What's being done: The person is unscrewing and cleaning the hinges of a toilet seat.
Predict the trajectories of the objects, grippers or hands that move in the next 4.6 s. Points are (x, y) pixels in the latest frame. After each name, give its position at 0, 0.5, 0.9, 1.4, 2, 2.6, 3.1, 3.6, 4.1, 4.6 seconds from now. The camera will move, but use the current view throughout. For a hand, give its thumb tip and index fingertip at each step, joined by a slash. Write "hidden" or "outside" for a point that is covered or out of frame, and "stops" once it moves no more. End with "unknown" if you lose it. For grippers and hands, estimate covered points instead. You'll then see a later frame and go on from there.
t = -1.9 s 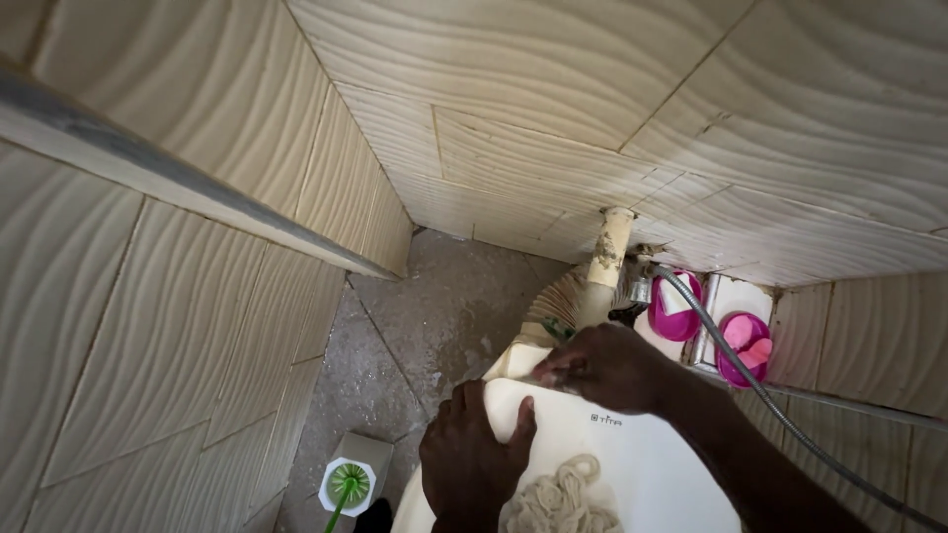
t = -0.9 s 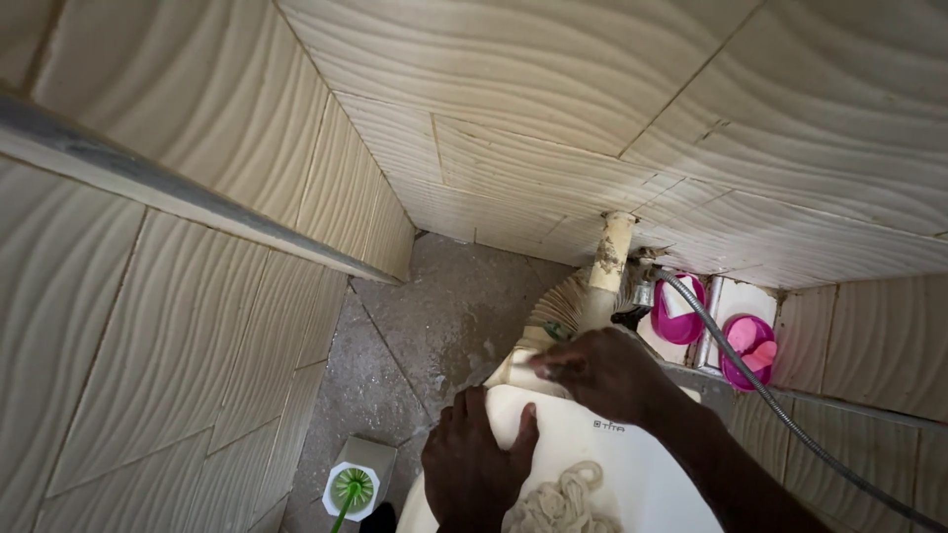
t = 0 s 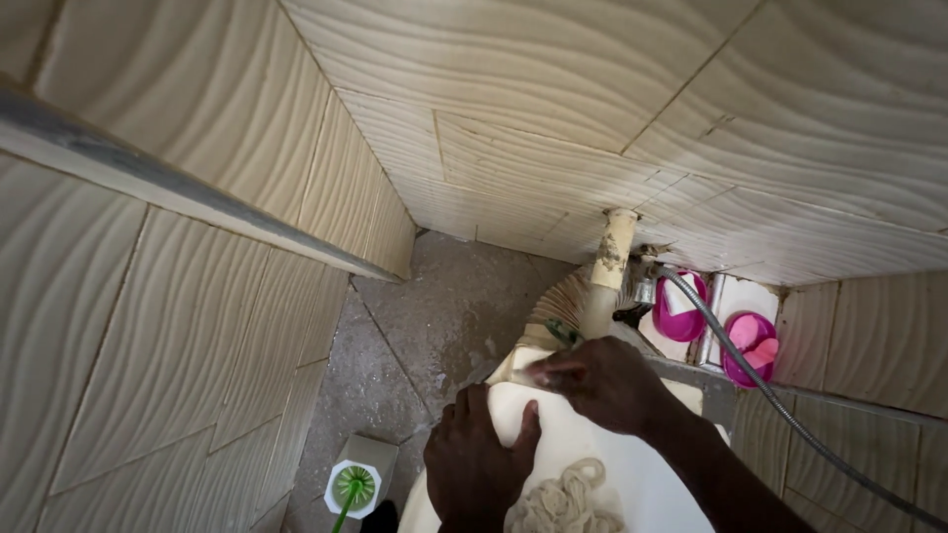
small toothbrush-like scrubbing brush: (530, 376) (553, 356) (576, 360) (542, 370) (572, 361) (593, 387) (583, 381) (593, 365) (570, 393) (567, 364)
right hand: (547, 381)/(530, 370) (559, 367)/(546, 354) (573, 375)/(558, 364) (556, 375)/(543, 365) (583, 371)/(569, 355) (602, 396)/(589, 389) (595, 390)/(583, 380) (604, 369)/(596, 364) (593, 382)/(572, 376) (578, 375)/(566, 367)

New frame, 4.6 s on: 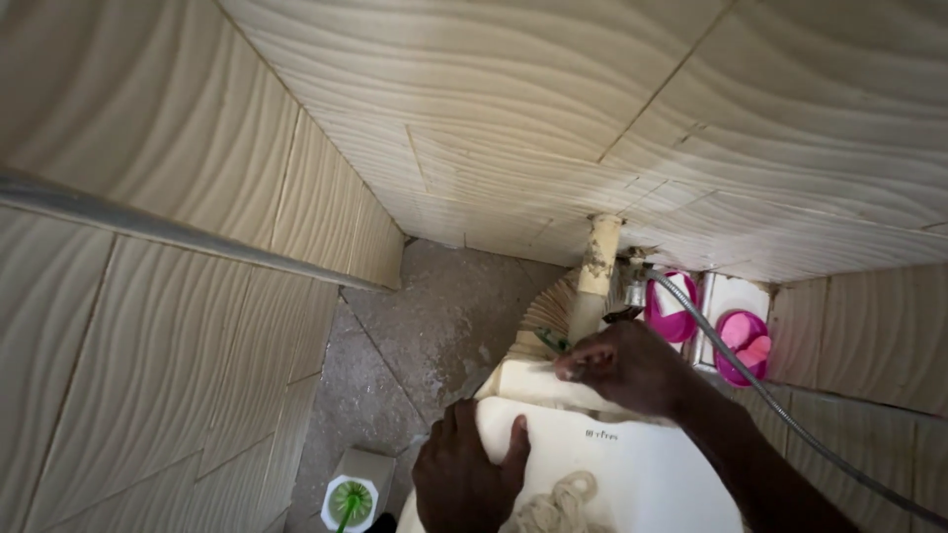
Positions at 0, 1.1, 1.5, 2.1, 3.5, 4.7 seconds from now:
small toothbrush-like scrubbing brush: (554, 369) (524, 380) (518, 378) (591, 402) (586, 390) (596, 396)
right hand: (565, 379)/(553, 372) (534, 376)/(527, 374) (520, 376)/(520, 379) (617, 408)/(596, 400) (608, 382)/(589, 377) (615, 395)/(603, 390)

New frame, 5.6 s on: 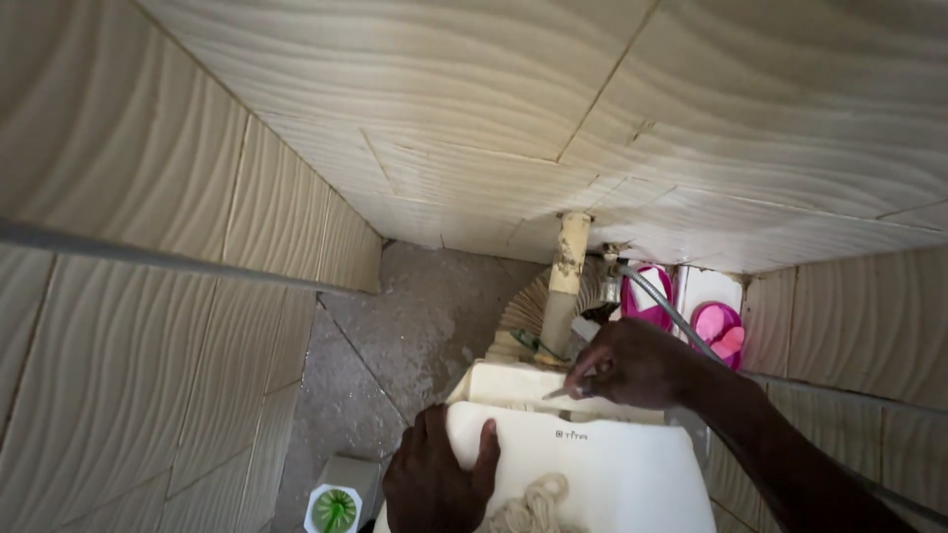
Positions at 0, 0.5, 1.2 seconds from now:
small toothbrush-like scrubbing brush: (564, 392) (562, 388) (512, 376)
right hand: (585, 394)/(572, 397) (573, 396)/(564, 393) (537, 379)/(530, 383)

